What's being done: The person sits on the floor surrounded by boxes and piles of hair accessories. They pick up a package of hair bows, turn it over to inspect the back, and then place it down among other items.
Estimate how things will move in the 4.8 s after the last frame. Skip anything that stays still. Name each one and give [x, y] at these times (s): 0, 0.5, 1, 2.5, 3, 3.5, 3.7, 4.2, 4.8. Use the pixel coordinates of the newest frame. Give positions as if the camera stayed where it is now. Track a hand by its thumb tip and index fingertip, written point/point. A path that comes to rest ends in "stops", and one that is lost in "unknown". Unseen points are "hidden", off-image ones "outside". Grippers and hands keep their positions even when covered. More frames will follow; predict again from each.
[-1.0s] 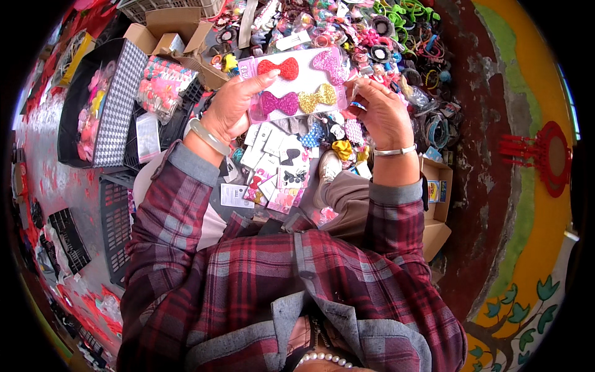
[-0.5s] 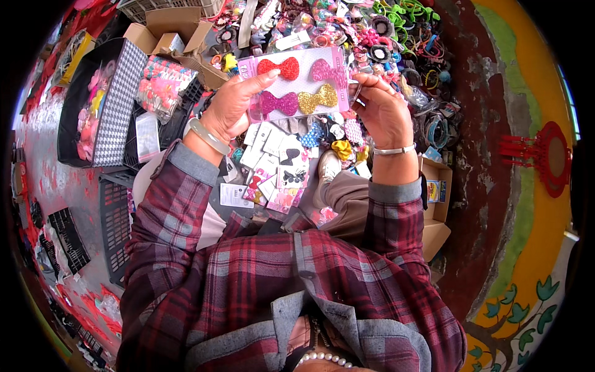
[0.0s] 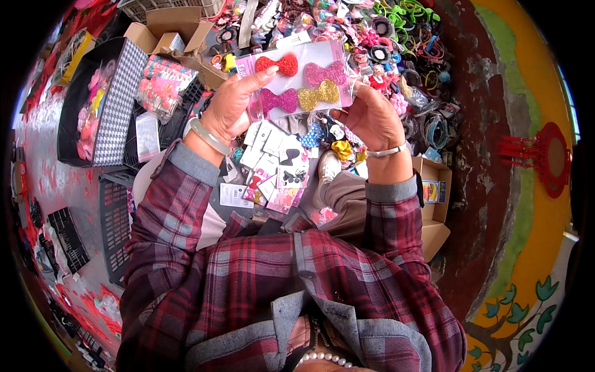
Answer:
package of four glitter hair bows: [296, 81] [294, 90] [295, 94] [289, 81] [290, 79] [288, 74] [292, 77] [300, 83] [291, 72]
left hand: [267, 70]/[281, 63] [276, 76]/[288, 73] [281, 79]/[292, 79] [271, 70]/[280, 64] [269, 67]/[279, 61] [269, 65]/[281, 60] [277, 69]/[289, 63] [280, 74]/[289, 70] [267, 65]/[280, 59]
right hand: [359, 84]/[339, 78] [336, 91]/[327, 88] [337, 88]/[330, 87] [350, 87]/[357, 70] [362, 89]/[361, 70] [353, 84]/[359, 65] [336, 84]/[349, 62] [351, 80]/[349, 68] [346, 79]/[331, 84]

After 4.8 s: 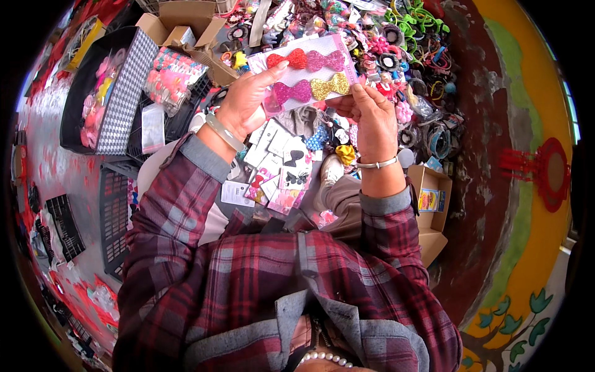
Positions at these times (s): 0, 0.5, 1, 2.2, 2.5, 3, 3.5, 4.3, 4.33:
package of four glitter hair bows: [305, 74] [307, 74] [336, 62] [322, 52] [325, 53] [330, 51] [262, 47] [252, 59] [252, 59]
gray fabric piece: [302, 121] [302, 121] [302, 121] [302, 121] [302, 121] [302, 121] [302, 121] [317, 92] [325, 86]
left hand: [282, 65]/[295, 61] [284, 66]/[299, 60] [291, 75]/[304, 83] [286, 60]/[307, 55] [277, 55]/[299, 51] [255, 40]/[301, 44] [252, 34]/[264, 22] [226, 56]/[246, 45] [227, 56]/[247, 44]
right hand: [358, 85]/[343, 89] [365, 82]/[358, 76] [363, 87]/[365, 79] [319, 90]/[310, 96] [320, 91]/[312, 98] [330, 87]/[319, 89] [352, 76]/[341, 78] [339, 90]/[328, 86] [348, 84]/[336, 79]

